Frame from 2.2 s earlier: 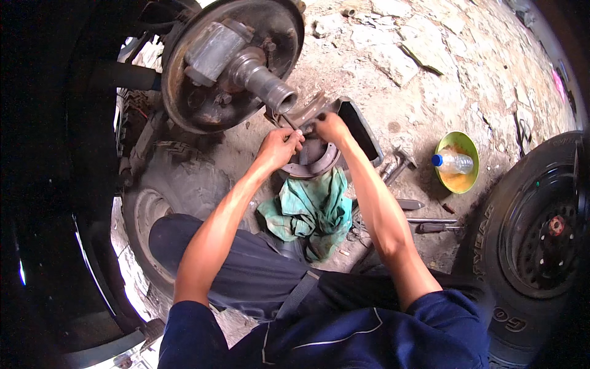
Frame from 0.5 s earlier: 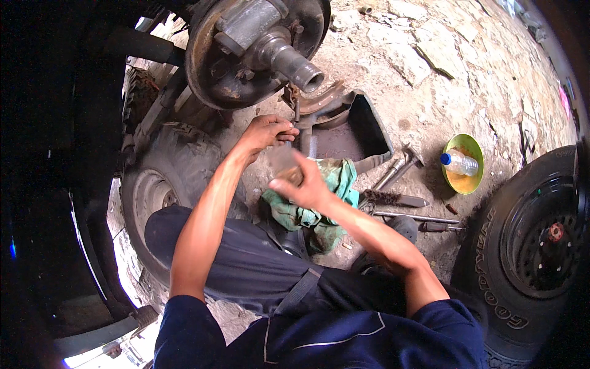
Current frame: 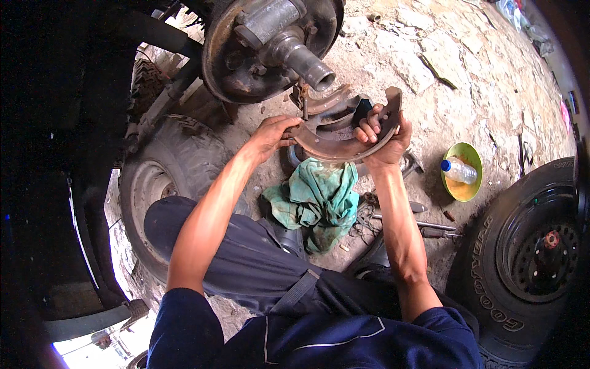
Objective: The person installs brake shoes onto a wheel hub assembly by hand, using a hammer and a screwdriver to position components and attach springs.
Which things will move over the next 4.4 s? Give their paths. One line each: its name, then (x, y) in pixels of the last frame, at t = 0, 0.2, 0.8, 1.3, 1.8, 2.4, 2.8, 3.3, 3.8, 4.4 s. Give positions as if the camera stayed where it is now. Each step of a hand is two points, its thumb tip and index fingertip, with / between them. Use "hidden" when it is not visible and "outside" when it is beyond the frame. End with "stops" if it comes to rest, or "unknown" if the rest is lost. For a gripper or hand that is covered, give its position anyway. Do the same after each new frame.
curved rusty brake shoe: (348, 149) (344, 145) (332, 134) (331, 132) (334, 134) (325, 116) (269, 97) (261, 128) (256, 127) (275, 121)
curved rusty brake shoe: (327, 101) (327, 101) (327, 101) (327, 101) (327, 101) (327, 101) (327, 101) (326, 101) (332, 99) (345, 84)
left hand: (297, 118)/(301, 123) (282, 106)/(300, 121) (274, 107)/(299, 117) (271, 106)/(296, 119) (275, 105)/(300, 120) (286, 127)/(287, 124) (278, 151)/(272, 130) (268, 136)/(249, 115) (265, 138)/(243, 115) (282, 137)/(259, 116)
right hand: (409, 114)/(377, 108) (403, 112)/(373, 106) (386, 107)/(360, 103) (381, 105)/(358, 103) (385, 102)/(362, 104) (303, 114)/(307, 111) (238, 102)/(267, 94) (330, 104)/(325, 111) (310, 91)/(295, 95) (323, 82)/(324, 87)

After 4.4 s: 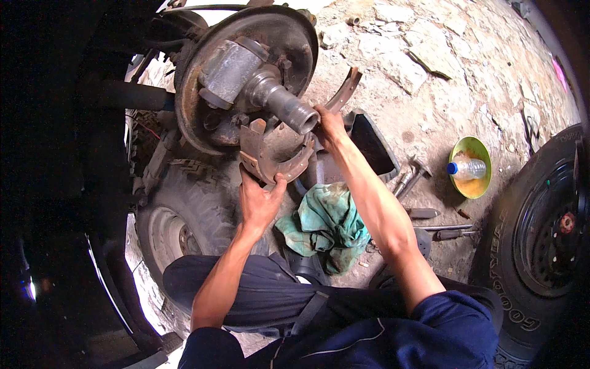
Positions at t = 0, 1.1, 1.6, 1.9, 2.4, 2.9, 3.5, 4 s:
curved rusty brake shoe: (267, 168) (292, 158) (297, 156) (295, 155) (301, 152) (304, 156) (301, 158) (269, 164)
curved rusty brake shoe: (336, 101) (332, 43) (307, 36) (302, 37) (290, 37) (319, 40) (324, 49) (324, 50)
left hand: (280, 175)/(254, 159) (304, 159)/(283, 148) (313, 153)/(300, 146) (311, 153)/(299, 147) (308, 150)/(290, 141) (303, 152)/(299, 147) (294, 151)/(286, 145) (261, 159)/(238, 156)
right hand: (313, 105)/(315, 109) (323, 53)/(330, 46) (311, 48)/(315, 36) (306, 46)/(309, 33) (286, 49)/(292, 15) (304, 29)/(303, 8) (305, 26)/(300, 12) (305, 25)/(300, 11)

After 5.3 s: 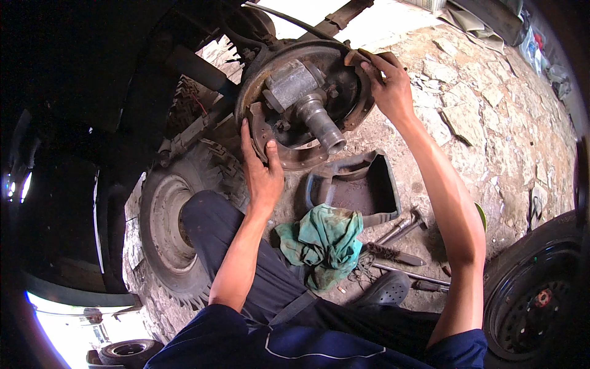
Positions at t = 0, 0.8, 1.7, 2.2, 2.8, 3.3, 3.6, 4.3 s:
curved rusty brake shoe: (367, 85) (351, 83) (344, 72) (338, 71) (341, 69) (341, 65) (343, 67) (352, 68)
left hand: (273, 142)/(242, 122) (272, 143)/(244, 118) (270, 141)/(249, 116) (269, 129)/(250, 103) (291, 126)/(305, 91) (283, 129)/(318, 87) (291, 123)/(323, 77) (297, 108)/(341, 68)
right hand: (364, 64)/(365, 54) (343, 70)/(337, 53) (314, 88)/(337, 54) (306, 88)/(333, 53) (310, 86)/(333, 52) (317, 89)/(338, 53) (327, 91)/(339, 57) (342, 64)/(353, 46)

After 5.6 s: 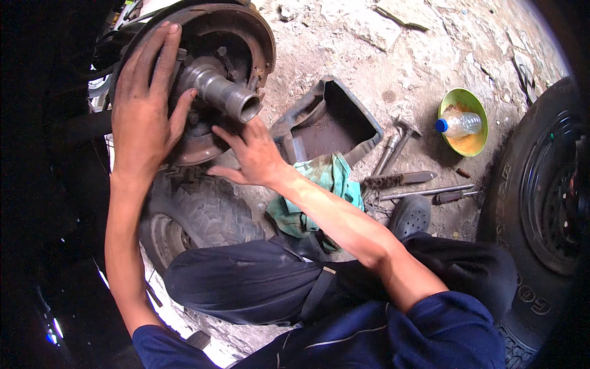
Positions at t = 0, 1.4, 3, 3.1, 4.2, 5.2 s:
curved rusty brake shoe: (198, 151) (189, 160) (181, 160) (180, 161) (181, 160) (181, 154)
curved rusty brake shoe: (244, 23) (237, 57) (251, 34) (251, 34) (247, 36) (255, 34)
left hand: (179, 87)/(183, 24) (182, 68)/(188, 13) (178, 58)/(185, 17) stops
right hand: (218, 166)/(218, 127) (192, 170)/(216, 144) (176, 172)/(201, 146) stops

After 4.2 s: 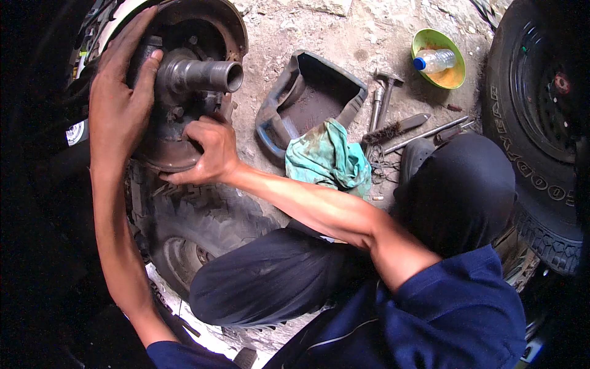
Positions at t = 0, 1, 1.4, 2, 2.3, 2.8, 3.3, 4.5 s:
curved rusty brake shoe: (214, 13) (215, 13) (215, 13) (217, 15) (217, 14) (219, 13) (219, 12) (216, 25)
right hand: (170, 176)/(192, 142) (168, 177)/(192, 143) (168, 179)/(191, 144) (168, 179)/(191, 144) (170, 180)/(194, 145) (168, 179)/(192, 143) (168, 179)/(193, 143) (159, 180)/(177, 117)

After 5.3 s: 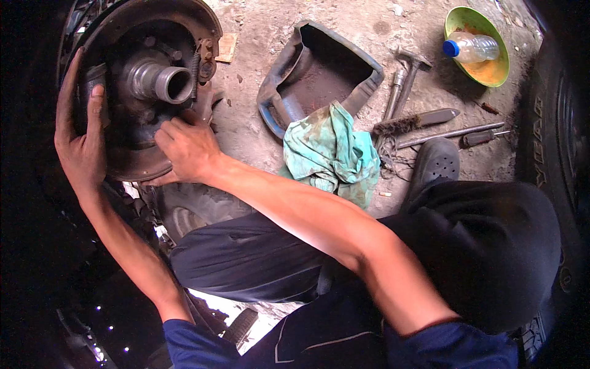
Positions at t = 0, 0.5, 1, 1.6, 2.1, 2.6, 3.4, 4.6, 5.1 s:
curved rusty brake shoe: (147, 165) (141, 166) (141, 162) (135, 162) (149, 161) (159, 157) (161, 151) (166, 151) (164, 147)
curved rusty brake shoe: (171, 11) (153, 10) (138, 8) (161, 33) (186, 27) (186, 27) (195, 45) (175, 26) (175, 26)
left hand: (93, 86)/(80, 57) (45, 168)/(49, 73) unknown
right hand: (152, 186)/(164, 143) (161, 187)/(167, 143) (163, 180)/(162, 134) (158, 170)/(157, 122) (158, 170)/(149, 125) (168, 171)/(159, 133) outside (223, 99)/(237, 112) (398, 92)/(419, 84)

